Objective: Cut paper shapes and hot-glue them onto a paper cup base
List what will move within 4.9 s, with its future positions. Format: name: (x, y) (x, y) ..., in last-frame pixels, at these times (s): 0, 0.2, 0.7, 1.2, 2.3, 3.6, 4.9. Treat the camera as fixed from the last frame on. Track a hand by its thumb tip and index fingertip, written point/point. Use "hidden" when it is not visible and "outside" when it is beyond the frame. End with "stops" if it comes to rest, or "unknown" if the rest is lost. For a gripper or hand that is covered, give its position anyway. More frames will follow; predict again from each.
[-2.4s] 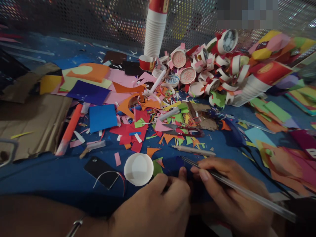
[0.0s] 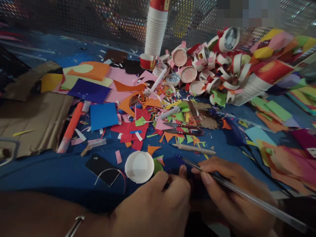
clear ballpoint pen: (241, 192) (242, 192) (242, 191) (240, 189) (240, 186) stops
dark blue paper strip: (173, 164) (173, 163) (174, 163) (175, 161) (178, 158) stops
left hand: (187, 204)/(182, 187) (187, 205)/(186, 184) (189, 208)/(184, 188) (188, 214)/(188, 188) (191, 208)/(190, 190) stops

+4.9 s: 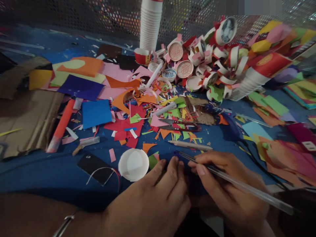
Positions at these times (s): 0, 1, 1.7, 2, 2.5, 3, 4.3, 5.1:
clear ballpoint pen: (236, 182) (237, 183) (246, 172) (240, 166) (222, 159) hidden (224, 168) (224, 168)
dark blue paper strip: (173, 155) (174, 155) (179, 155) (183, 158) (183, 158) (180, 161) (177, 136) (160, 114)
left hand: (186, 207)/(186, 187) (186, 206)/(185, 188) (174, 202)/(186, 181) (176, 197)/(189, 180) (175, 200)/(188, 179) (177, 201)/(183, 185) (172, 144)/(169, 135) (166, 108)/(157, 111)
right hand: (202, 165)/(197, 164) (203, 165)/(198, 163) (221, 155)/(216, 150) (225, 152)/(216, 145) (224, 154)/(211, 145) (180, 161)/(177, 151) (181, 137)/(182, 130) (183, 134)/(185, 129)

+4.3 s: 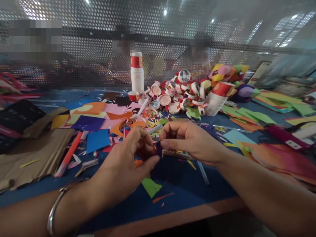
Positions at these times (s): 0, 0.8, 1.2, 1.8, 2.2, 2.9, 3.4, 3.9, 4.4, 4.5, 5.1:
dark blue paper strip: (157, 147) (142, 133) (138, 133) (135, 130) (132, 123) (139, 128) (141, 130) (146, 132) stops
red-handled scissors: (170, 142) (170, 142) (170, 142) (164, 141) (167, 134) stops
left hand: (157, 156)/(151, 147) (146, 128)/(140, 131) (141, 128)/(133, 129) (136, 125)/(130, 128) (132, 120)/(128, 121) (137, 127)/(134, 126) (140, 128)/(135, 128) (142, 132)/(133, 133) stops
right hand: (157, 146)/(162, 142) (163, 145)/(167, 142) (181, 131)/(184, 133) (169, 146)/(171, 146) (173, 142)/(175, 139) (162, 137)/(159, 136) (161, 139)/(160, 139) (162, 138)/(161, 138) stops

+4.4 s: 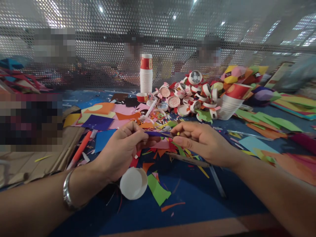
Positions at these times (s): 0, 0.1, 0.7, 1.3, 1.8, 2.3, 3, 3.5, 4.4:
dark blue paper strip: (157, 134) (157, 133) (157, 134) (156, 132) (154, 129) (151, 129) (153, 131) (154, 132) (156, 134)
left hand: (151, 132)/(142, 135) (151, 132)/(142, 134) (151, 133)/(142, 133) (152, 133)/(144, 131) (150, 129)/(143, 126) (151, 126)/(147, 124) (153, 129)/(152, 125) (153, 129)/(151, 126) (156, 130)/(154, 127)
right hand: (173, 140)/(171, 139) (173, 139)/(170, 138) (173, 139)/(171, 138) (174, 137)/(172, 139) (176, 135)/(175, 137) (173, 143)/(171, 142) (172, 146)/(170, 144) stops

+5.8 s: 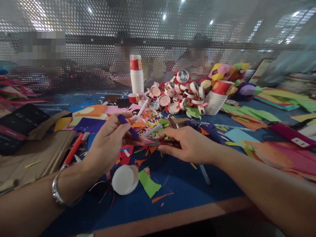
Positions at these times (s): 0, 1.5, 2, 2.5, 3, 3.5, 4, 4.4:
dark blue paper strip: (129, 127) (142, 124) (143, 127) (144, 129) (135, 123) (134, 122) (142, 128) (149, 134)
red-handled scissors: (163, 142) (164, 147) (163, 148) (162, 150) (163, 149) (165, 133) (167, 133) (166, 135)
left hand: (134, 123)/(132, 116) (150, 136)/(143, 128) (152, 142)/(145, 131) (153, 141)/(146, 130) (147, 135)/(142, 125) (142, 134)/(125, 118) (149, 141)/(146, 122) (153, 149)/(155, 128)
right hand: (159, 148)/(158, 142) (161, 154)/(161, 146) (162, 154)/(162, 147) (161, 156)/(159, 150) (160, 154)/(160, 149) (161, 137)/(161, 138) (160, 138)/(161, 141) (158, 142)/(157, 143)

